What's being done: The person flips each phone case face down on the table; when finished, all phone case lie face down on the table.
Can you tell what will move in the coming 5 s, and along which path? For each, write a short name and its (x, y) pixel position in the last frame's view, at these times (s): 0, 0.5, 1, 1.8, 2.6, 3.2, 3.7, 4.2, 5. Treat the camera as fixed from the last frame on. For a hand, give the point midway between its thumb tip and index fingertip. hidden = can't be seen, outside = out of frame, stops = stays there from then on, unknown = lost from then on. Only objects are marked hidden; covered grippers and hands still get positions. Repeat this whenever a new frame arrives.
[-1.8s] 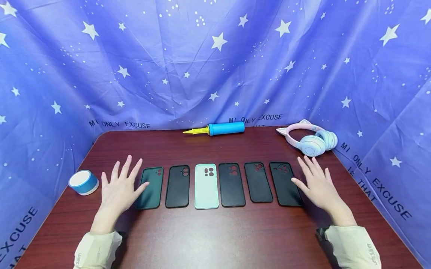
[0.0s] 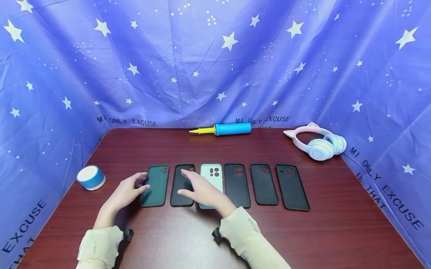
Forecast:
right hand: (182, 180) (164, 185) (155, 190) unknown

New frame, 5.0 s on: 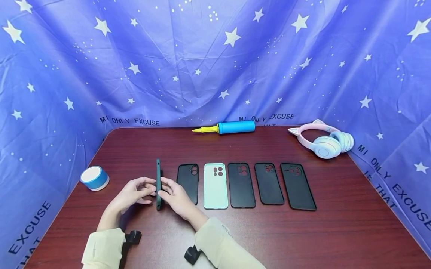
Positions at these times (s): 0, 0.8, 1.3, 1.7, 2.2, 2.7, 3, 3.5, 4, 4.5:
left hand: (157, 187) (153, 187) (150, 185) (149, 184) (149, 180) (169, 178) (178, 177) (182, 178) (179, 176) (178, 177)
right hand: (160, 185) (170, 183) (168, 184) (166, 186) (178, 180) (191, 180) stops

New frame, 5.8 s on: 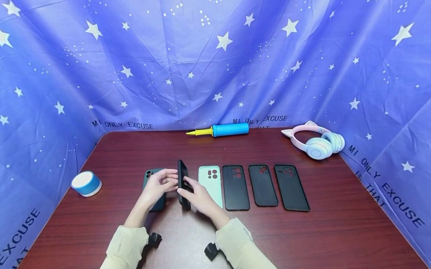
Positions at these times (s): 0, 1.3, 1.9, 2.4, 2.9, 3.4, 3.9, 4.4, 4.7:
left hand: (179, 177) (176, 185) (172, 183) (173, 179) (187, 172) (198, 176) stops
right hand: (183, 183) (190, 180) (191, 183) (197, 179) (213, 174) (221, 172) (220, 172) stops

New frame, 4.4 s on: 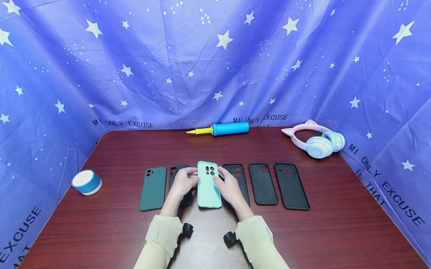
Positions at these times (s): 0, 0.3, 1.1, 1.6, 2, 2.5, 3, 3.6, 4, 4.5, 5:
left hand: (201, 174) (201, 174) (204, 169) (206, 169) (206, 171) (202, 173) (202, 173) (203, 172) (214, 169) (228, 174) (229, 176)
right hand: (219, 172) (217, 172) (211, 175) (209, 175) (211, 175) (214, 175) (218, 177) (218, 175) (227, 170) (243, 170) (245, 171)

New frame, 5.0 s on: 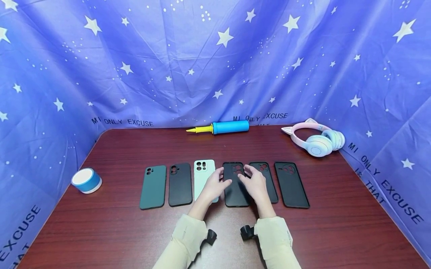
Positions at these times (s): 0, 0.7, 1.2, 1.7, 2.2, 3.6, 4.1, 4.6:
black phone case: (236, 185) (233, 183) (234, 180) (234, 178) (234, 177) (235, 176) (236, 176) (239, 177)
right hand: (245, 170) (243, 168) (239, 171) (238, 168) (236, 168) (239, 168) (244, 166) (251, 167)

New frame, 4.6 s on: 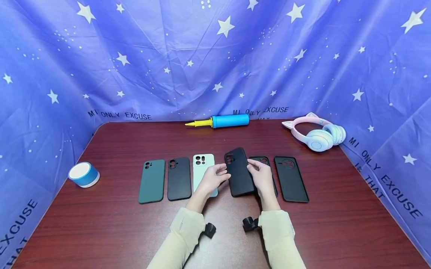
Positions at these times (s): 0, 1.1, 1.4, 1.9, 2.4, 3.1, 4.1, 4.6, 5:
left hand: (231, 170) (229, 169) (229, 169) (237, 160) (257, 164) (259, 167) (258, 166) (261, 166) (264, 167)
right hand: (251, 162) (246, 166) (245, 166) (263, 159) (276, 161) (275, 162) (267, 163) stops

